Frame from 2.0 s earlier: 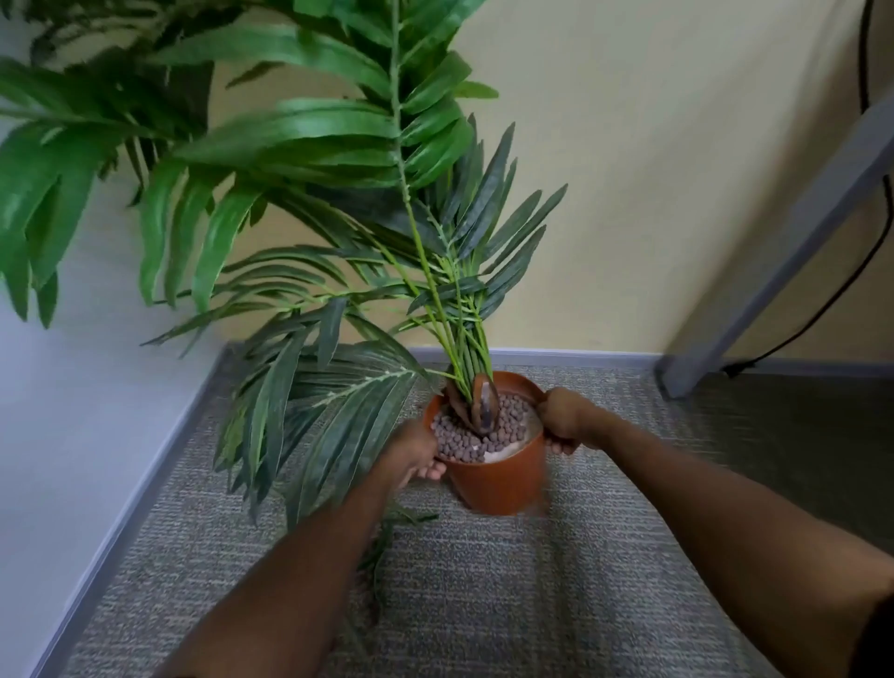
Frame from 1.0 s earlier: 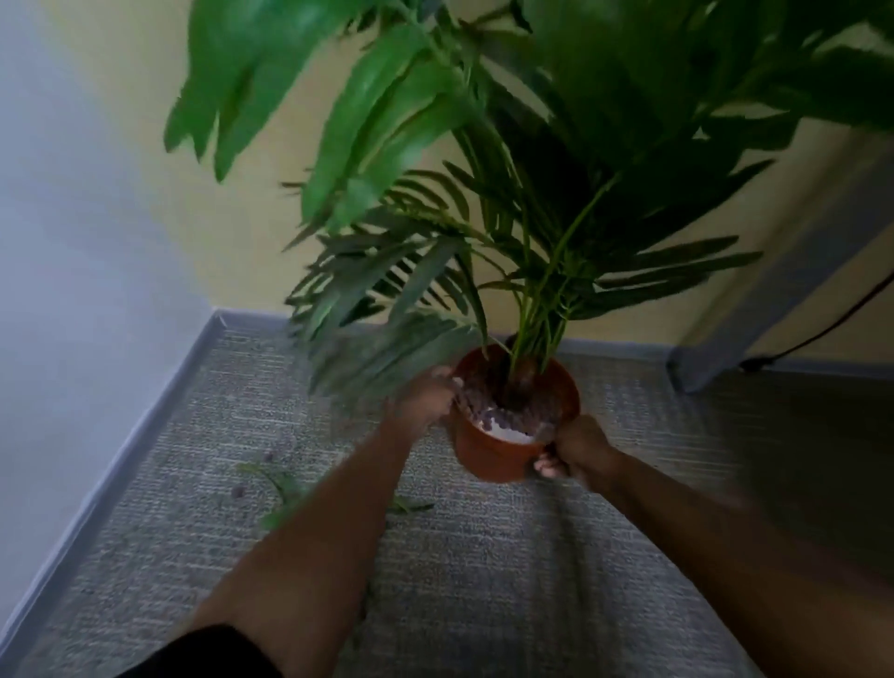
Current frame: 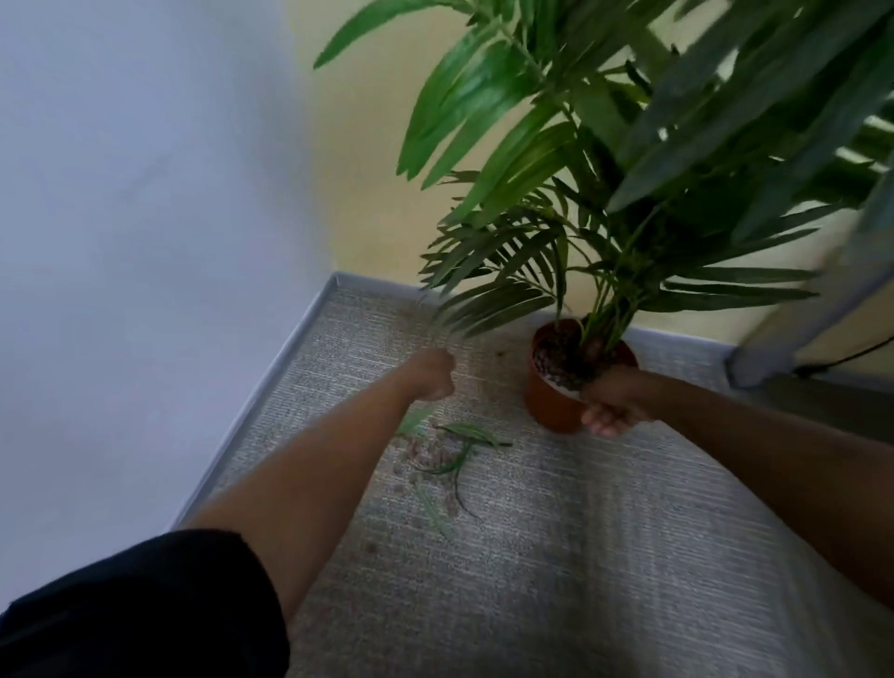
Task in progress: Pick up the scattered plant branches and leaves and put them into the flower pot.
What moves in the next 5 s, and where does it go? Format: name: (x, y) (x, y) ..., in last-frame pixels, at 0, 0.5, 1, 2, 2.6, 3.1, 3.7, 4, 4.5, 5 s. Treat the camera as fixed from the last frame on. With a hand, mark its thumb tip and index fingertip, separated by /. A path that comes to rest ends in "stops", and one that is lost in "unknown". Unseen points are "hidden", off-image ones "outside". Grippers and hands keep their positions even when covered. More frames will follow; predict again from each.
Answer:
broad green leaf with stem: (474, 435) (474, 435) (464, 430) (501, 374) (576, 363) (564, 371) (572, 361) stops
light green leaf: (416, 418) (416, 418) (416, 416) (490, 381) (565, 367) (555, 373) (560, 367) (556, 370) stops
thin curved green leaf: (458, 493) (458, 493) (458, 493) (458, 493) (458, 493) (458, 493) (458, 493) (458, 493) (458, 493) (457, 466)
left hand: (449, 381)/(443, 366) (402, 417)/(395, 411) (393, 426)/(393, 415) (476, 390)/(472, 386) (555, 375)/(555, 386) (549, 379)/(549, 387) (547, 367)/(549, 374) (485, 392)/(484, 396) (416, 489)/(431, 475) (425, 473)/(424, 476)
right hand: (585, 395)/(590, 419) (499, 413)/(503, 419) (482, 437)/(476, 420) (525, 386)/(514, 381) (582, 377)/(586, 366) (568, 387)/(577, 386) (592, 351)/(593, 352) (523, 381)/(523, 372) (468, 481)/(448, 482) (469, 474)/(466, 479)

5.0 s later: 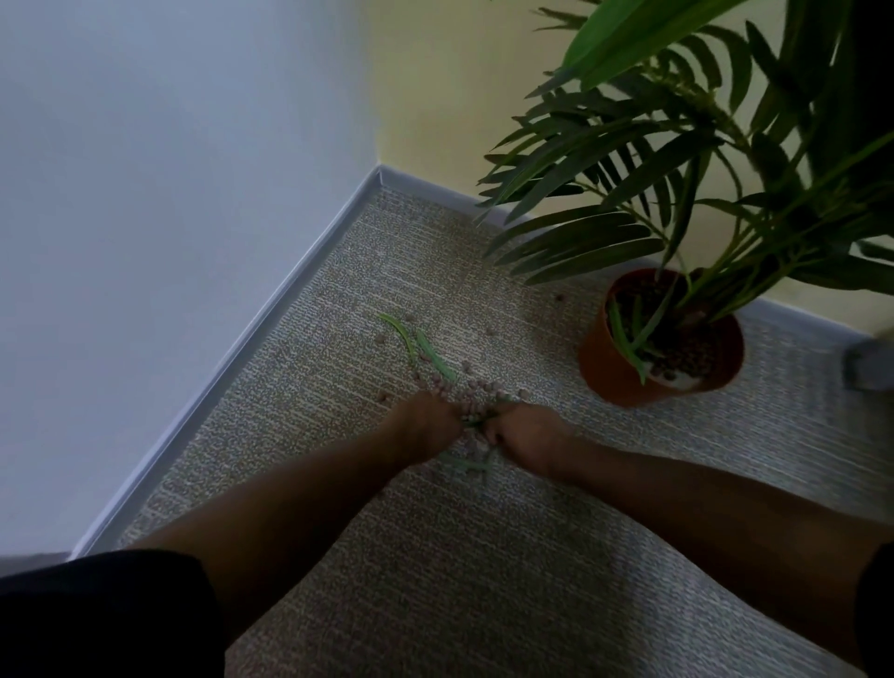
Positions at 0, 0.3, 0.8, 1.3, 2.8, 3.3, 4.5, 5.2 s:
dark green leaf: (486, 414) (488, 414) (486, 409) (485, 394) hidden (625, 331) (625, 331) hidden
thin curved green leaf: (485, 424) (506, 403) (520, 415) (554, 395) (583, 295) (551, 323) stops
narrow green leaf: (464, 466) (464, 466) (464, 466) (464, 466) (464, 466) (464, 466) (491, 376) (631, 335)
forked green leaf sprig: (416, 345) (416, 345) (416, 345) (416, 345) (416, 345) (426, 349) (455, 325) (606, 297)
left hand: (447, 426)/(445, 427) (456, 417)/(459, 410) (458, 406)/(454, 406) (476, 409)/(472, 398) (476, 344)/(501, 343) (404, 343)/(431, 330) (443, 334)/(442, 333) (617, 321)/(612, 326)
right hand: (497, 435)/(492, 439) (533, 418)/(521, 418) (550, 417)/(543, 417) (570, 402)/(575, 411) (581, 339)/(570, 347) (457, 424)/(456, 417) (503, 370)/(505, 375) (608, 335)/(606, 342)

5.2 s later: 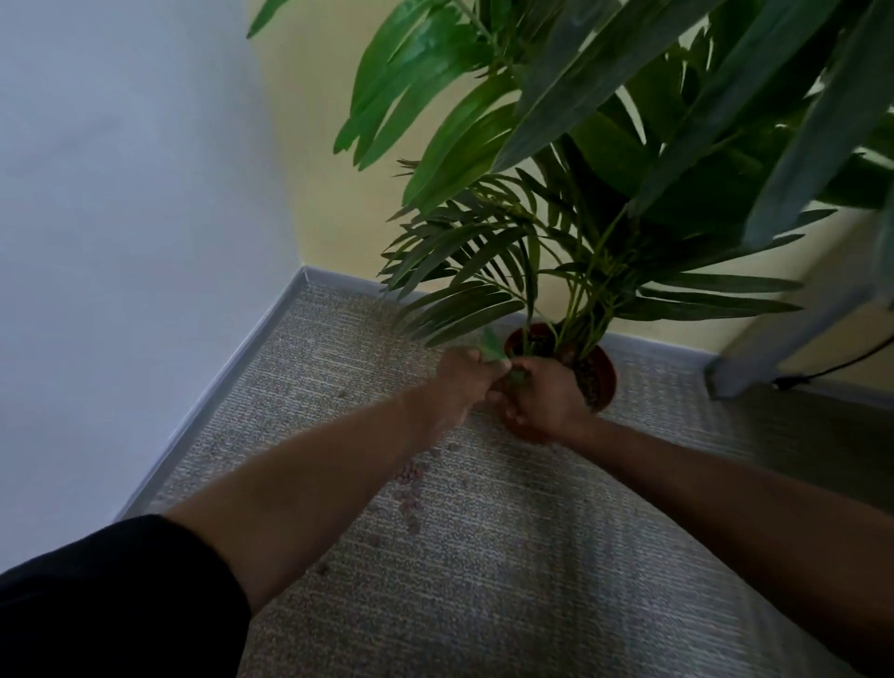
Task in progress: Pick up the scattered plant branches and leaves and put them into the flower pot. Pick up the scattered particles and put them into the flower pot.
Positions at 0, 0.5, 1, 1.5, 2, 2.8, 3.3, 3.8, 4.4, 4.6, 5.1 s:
thin curved green leaf: (454, 376) (454, 376) (449, 376) (446, 377) (442, 377) (474, 372) (531, 382) stops
narrow green leaf: (515, 376) (539, 382) (537, 383) (534, 384) (534, 384) hidden hidden hidden hidden hidden hidden
forked green leaf sprig: (493, 350) (527, 370) (527, 372) (527, 374) (527, 374) hidden hidden hidden hidden hidden hidden
handful of brown clay pebbles: hidden hidden hidden hidden hidden hidden hidden (409, 516) (409, 516) (409, 516) (398, 501)
left hand: (504, 367)/(503, 372) (529, 395)/(519, 368) (475, 365)/(477, 371) (438, 399)/(440, 385) (442, 407)/(445, 390) (467, 358)/(459, 368) (496, 359)/(501, 357) (480, 391)/(488, 384) (324, 565)/(338, 524) (332, 571)/(336, 561) (371, 521)/(378, 502)
right hand: (497, 379)/(498, 385) (536, 387)/(540, 375) (493, 361)/(493, 367) (457, 396)/(455, 386) (467, 384)/(462, 382) (482, 371)/(487, 375) (559, 371)/(563, 374) (560, 400)/(557, 408) (432, 531)/(418, 497) (425, 537)/(406, 493) (408, 536)/(395, 489)

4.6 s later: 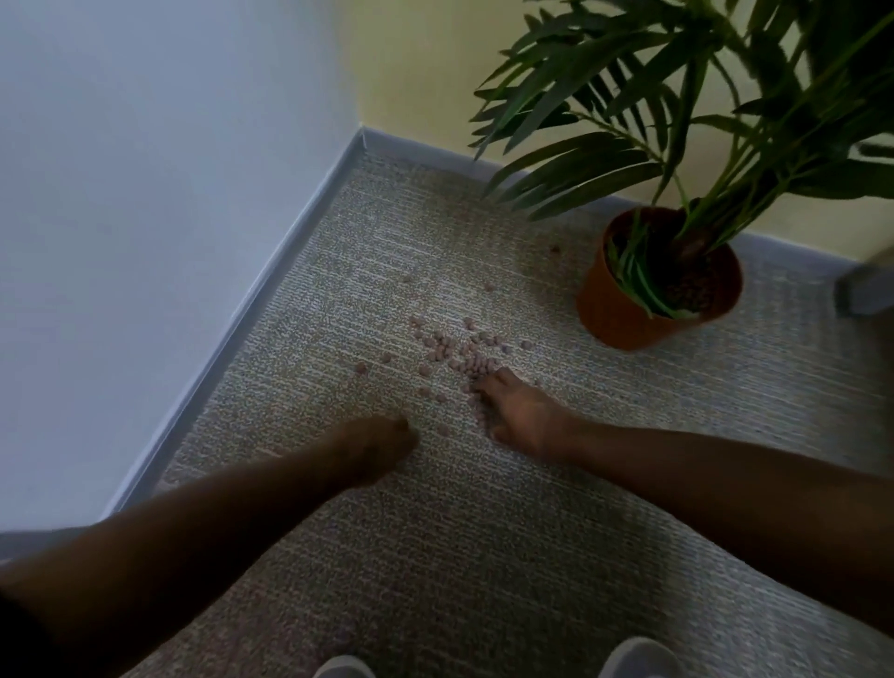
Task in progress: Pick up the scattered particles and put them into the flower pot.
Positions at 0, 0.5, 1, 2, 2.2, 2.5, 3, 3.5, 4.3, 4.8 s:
handful of brown clay pebbles: (483, 412) (471, 395) (469, 394) (479, 415) (486, 421) (521, 367) (666, 266) hidden hidden hidden
left hand: (401, 453)/(404, 444) (440, 411)/(447, 394) (444, 394)/(449, 384) (459, 423)/(454, 425) (461, 438)/(458, 437) (516, 365)/(507, 375) (657, 264)/(653, 261) (587, 252)/(598, 251) (396, 363)/(390, 326) (444, 368)/(452, 345)
right hand: (497, 432)/(477, 388) (478, 430)/(465, 382) (478, 424)/(474, 413) (500, 430)/(495, 426) (508, 435)/(503, 433) (531, 372)/(534, 372) (670, 271)/(675, 265) (639, 269)/(623, 273) (483, 362)/(486, 332) (480, 372)/(465, 348)

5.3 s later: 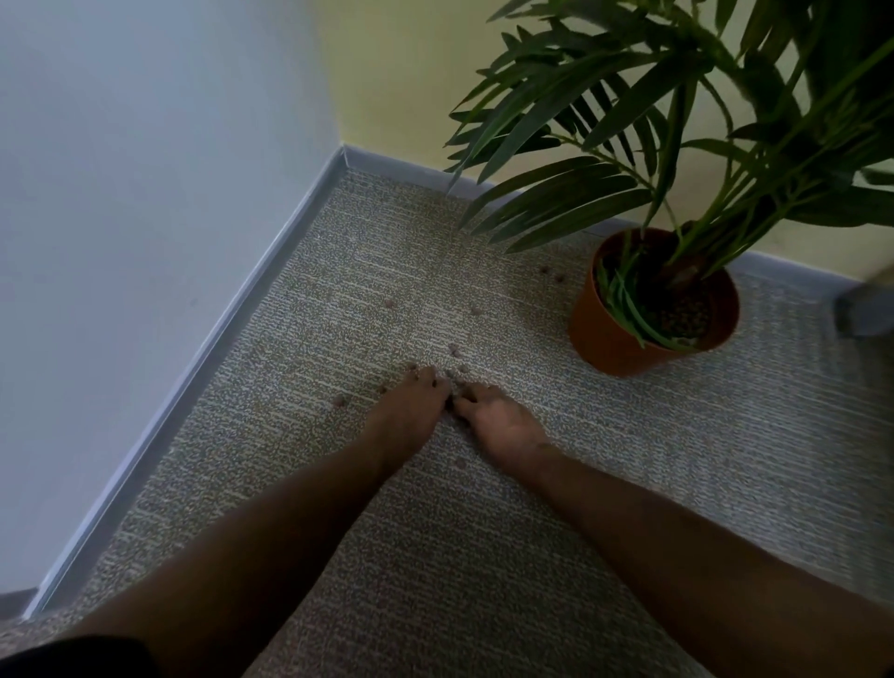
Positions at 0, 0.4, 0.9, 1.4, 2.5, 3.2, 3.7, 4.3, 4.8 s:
handful of brown clay pebbles: (451, 396) (457, 397) (497, 380) (634, 315) hidden hidden hidden hidden hidden
left hand: (437, 399)/(442, 389) (430, 392)/(435, 389) (481, 375)/(478, 372) (620, 305)/(626, 302) (447, 389)/(459, 384) (342, 413)/(355, 396) (422, 428)/(419, 418) (435, 434)/(436, 427) (428, 447)/(428, 447)
right hand: (464, 416)/(454, 399) (476, 405)/(468, 403) (503, 383)/(502, 377) (634, 310)/(641, 305) (534, 380)/(525, 379) (449, 458)/(443, 447) (507, 429)/(498, 398) (504, 404)/(504, 366) (515, 414)/(506, 398)

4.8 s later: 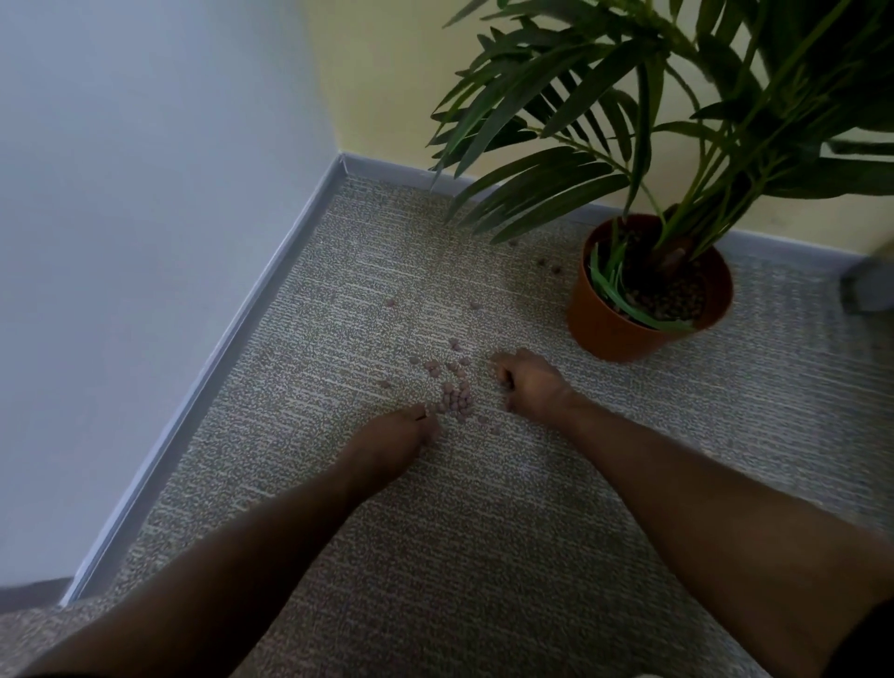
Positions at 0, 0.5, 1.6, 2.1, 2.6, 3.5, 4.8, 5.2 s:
handful of brown clay pebbles: (455, 401) (455, 401) (483, 408) (634, 278) hidden hidden hidden hidden
handful of brown clay pebbles: (447, 368) (447, 368) (447, 368) hidden hidden (460, 391) (450, 396) (447, 397)
left hand: (430, 437)/(431, 438) (408, 457)/(412, 453) (465, 419)/(471, 415) (622, 291)/(626, 283) (573, 283)/(586, 275) (455, 408)/(452, 372) (439, 399)/(441, 389) (433, 401)/(433, 409)
right hand: (515, 403)/(505, 388) (509, 408)/(501, 406) (514, 417)/(510, 421) (632, 278)/(647, 292) (672, 278)/(651, 273) (462, 420)/(459, 363) (454, 399)/(450, 389) (459, 395)/(453, 389)

